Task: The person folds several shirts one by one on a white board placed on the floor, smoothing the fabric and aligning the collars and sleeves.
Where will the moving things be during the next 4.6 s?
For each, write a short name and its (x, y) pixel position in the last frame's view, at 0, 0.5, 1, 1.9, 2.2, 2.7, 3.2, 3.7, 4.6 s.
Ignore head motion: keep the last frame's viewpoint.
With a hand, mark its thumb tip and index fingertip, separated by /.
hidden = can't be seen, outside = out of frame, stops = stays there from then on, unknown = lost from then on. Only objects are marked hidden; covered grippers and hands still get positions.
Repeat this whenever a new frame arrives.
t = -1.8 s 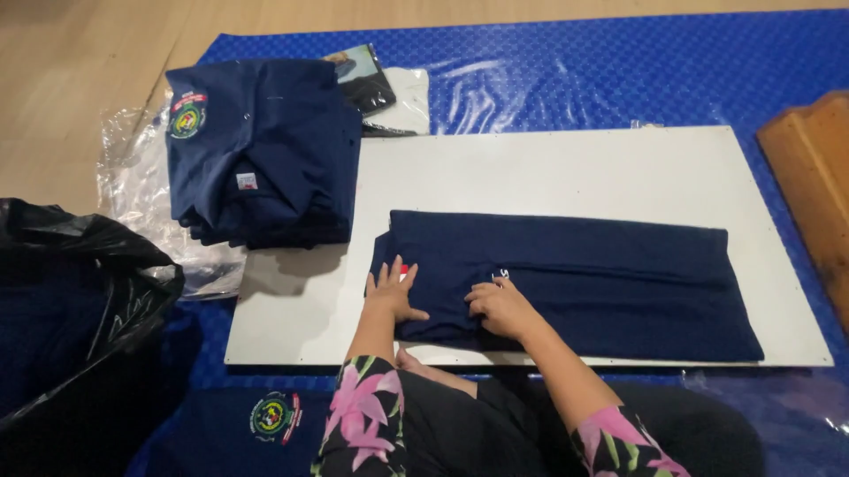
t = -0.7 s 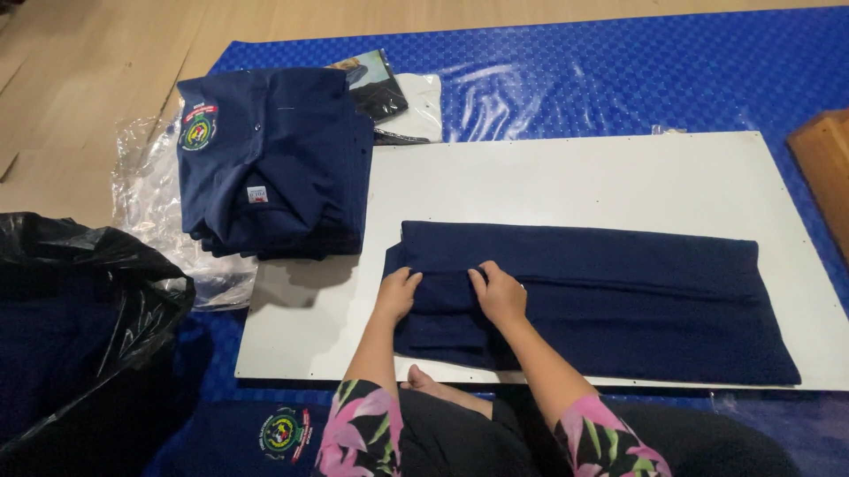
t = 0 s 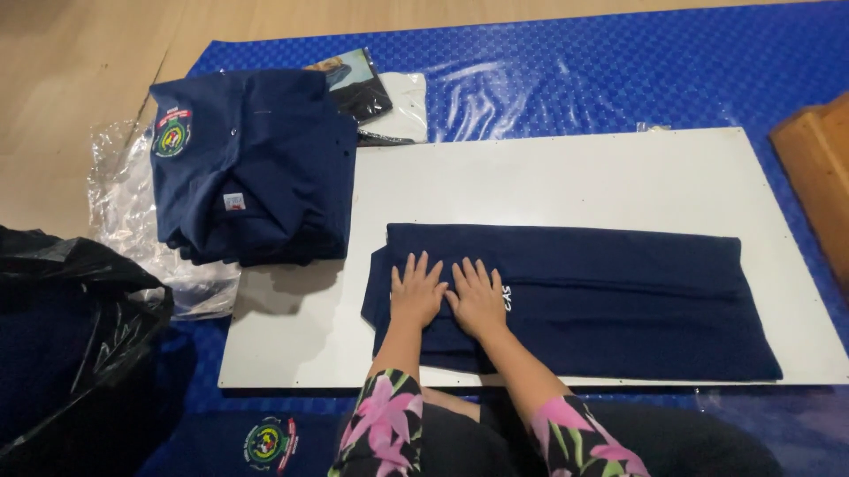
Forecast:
navy polo shirt with round logo: (568, 302) (572, 297) (564, 296) (527, 305) (516, 298) (517, 285) (520, 282) stops
left hand: (445, 283)/(440, 264) (355, 281)/(351, 274) (387, 334)/(376, 327) (363, 308)/(352, 293) (411, 262)/(396, 241) (434, 250)/(409, 234) (437, 249)/(410, 233) (433, 244)/(404, 232) (429, 245)/(401, 234)
right hand: (448, 291)/(455, 267) (547, 302)/(545, 282) (644, 343)/(644, 327) (723, 290)/(718, 283) (706, 262)/(703, 262) (698, 232)/(697, 257) (690, 218)/(685, 241) (689, 204)/(697, 211) (667, 221)/(673, 199)

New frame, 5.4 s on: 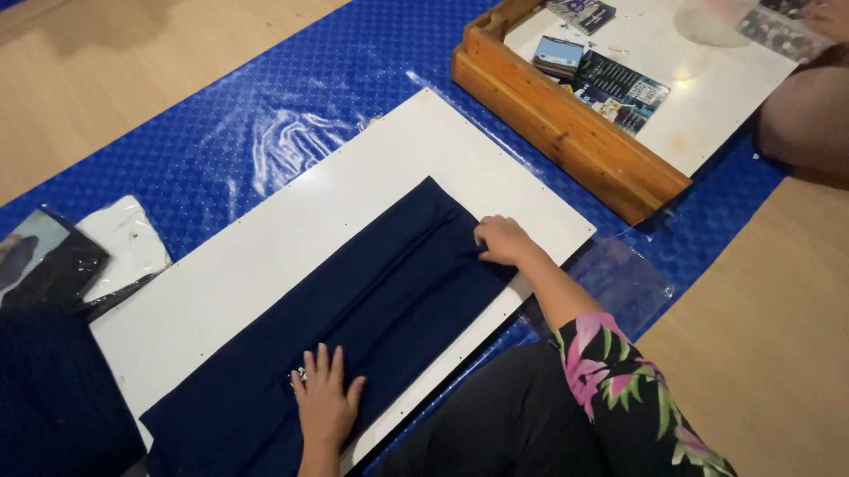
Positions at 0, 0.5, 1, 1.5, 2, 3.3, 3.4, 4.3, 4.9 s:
navy polo shirt with round logo: (338, 342) (338, 342) (340, 341) (338, 343) (323, 359) (321, 368) (325, 370) (323, 368) (323, 375)
left hand: (361, 378)/(338, 348) (405, 391)/(385, 346) (410, 388)/(395, 343) (422, 265)/(415, 260) (396, 261)/(395, 258) (435, 298)/(410, 275) (435, 297)/(410, 276) (432, 245)/(411, 240) (269, 427)/(249, 414)
right hand: (480, 257)/(481, 246) (482, 231)/(499, 241) (483, 253)/(488, 228) (489, 263)/(500, 244) (454, 309)/(423, 275) (467, 324)/(453, 289) (470, 311)/(459, 278) (426, 404)/(435, 385) (419, 461)/(399, 441)

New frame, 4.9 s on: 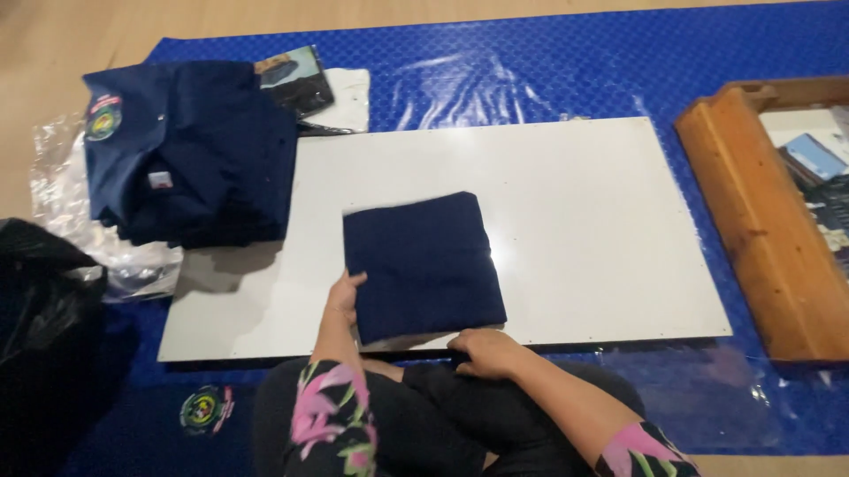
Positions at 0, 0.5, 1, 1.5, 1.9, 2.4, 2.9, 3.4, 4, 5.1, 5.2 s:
navy polo shirt with round logo: (422, 269) (448, 243) (447, 237) (454, 239) (454, 239) (460, 240) (463, 284) (456, 284) (460, 284) (441, 267) (442, 268)
left hand: (369, 273)/(360, 257) (462, 282)/(452, 281) (369, 267)/(370, 277) (379, 276)/(370, 273) (395, 264)/(381, 268) (408, 277)/(396, 276) (384, 235)/(386, 240) (378, 213)/(383, 227) (385, 214)/(385, 218) (408, 223)/(387, 209) (401, 231)/(382, 214)
right hand: (458, 369)/(450, 348) (516, 274)/(525, 266) (497, 280)/(512, 287) (507, 290)/(516, 296) (496, 275)/(508, 279) (515, 275)/(525, 273) (521, 223)/(527, 229) (512, 207)/(513, 215) (531, 201)/(528, 206) (464, 214)/(485, 201) (470, 218)/(487, 204)

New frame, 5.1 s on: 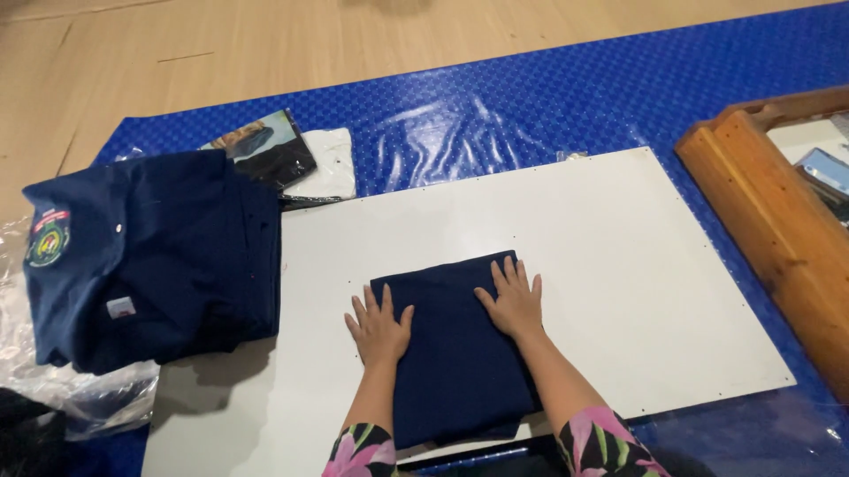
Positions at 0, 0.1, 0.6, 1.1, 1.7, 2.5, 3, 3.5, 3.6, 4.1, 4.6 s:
navy polo shirt with round logo: (455, 348) (456, 348) (458, 337) (460, 322) (453, 335) (458, 348) (454, 336) (453, 365) stops
left hand: (412, 306)/(386, 289) (405, 315)/(380, 295) (413, 367)/(384, 342) (402, 379)/(385, 379) (379, 372)/(357, 361) (342, 342)/(333, 332) (389, 388)/(384, 390) (391, 416)/(378, 417) (390, 408)/(379, 412) (363, 327)/(360, 325) (361, 294)/(360, 290)
right hand: (475, 286)/(493, 266) (481, 290)/(496, 268) (517, 337)/(530, 307) (539, 355)/(547, 345) (528, 356)/(549, 330) (544, 308)/(550, 287) (533, 374)/(544, 369) (536, 405)/(543, 397) (530, 381)/(541, 380) (511, 296)/(509, 299) (498, 276)/(489, 266)

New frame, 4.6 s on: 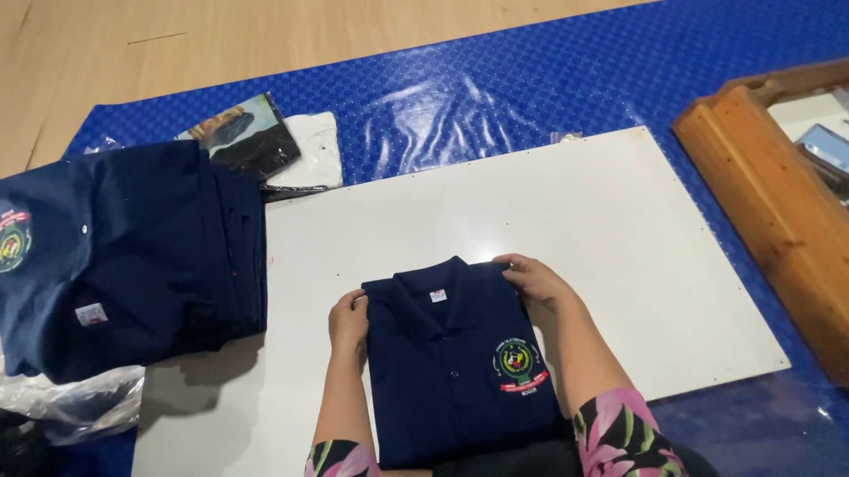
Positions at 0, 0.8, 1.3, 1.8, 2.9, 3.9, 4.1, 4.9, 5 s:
navy polo shirt with round logo: (460, 363) (461, 362) (451, 357) (453, 356) (457, 357) (447, 345) (452, 334) (450, 324) (449, 324)
left hand: (362, 298)/(360, 293) (363, 295)/(361, 294) (364, 294)/(351, 281) (472, 334)/(451, 297) (471, 335)/(455, 298) (404, 356)/(377, 339) (368, 348)/(356, 341) (381, 377)/(376, 376) (374, 385)/(370, 383)
right hand: (502, 276)/(492, 266) (503, 281)/(510, 265) (504, 260)/(511, 258) (447, 281)/(450, 271) (501, 272)/(511, 251) (503, 322)/(520, 296) (572, 313)/(573, 299) (525, 349)/(536, 332) (525, 345)/(536, 329)

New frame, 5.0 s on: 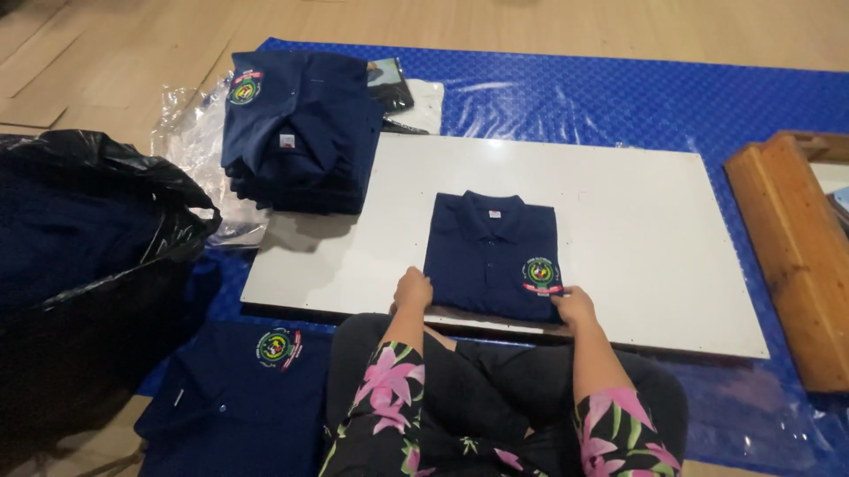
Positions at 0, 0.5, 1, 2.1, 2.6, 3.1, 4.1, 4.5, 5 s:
navy polo shirt with round logo: (492, 258) (491, 262) (495, 269) (369, 280) (206, 440) (248, 423) (247, 420) (251, 429) (255, 423)
left hand: (425, 279)/(421, 279) (422, 258)/(413, 260) (436, 243)/(428, 250) (268, 273)/(261, 268) outside outside outside outside (83, 355)/(76, 354)
right hand: (548, 297)/(560, 291) (555, 268)/(562, 276) (548, 261)/(555, 268) (410, 229)/(411, 219) (225, 350)/(216, 335) (300, 358)/(309, 344) (330, 351)/(330, 341) (324, 348)/(327, 343) (287, 392)/(279, 377)

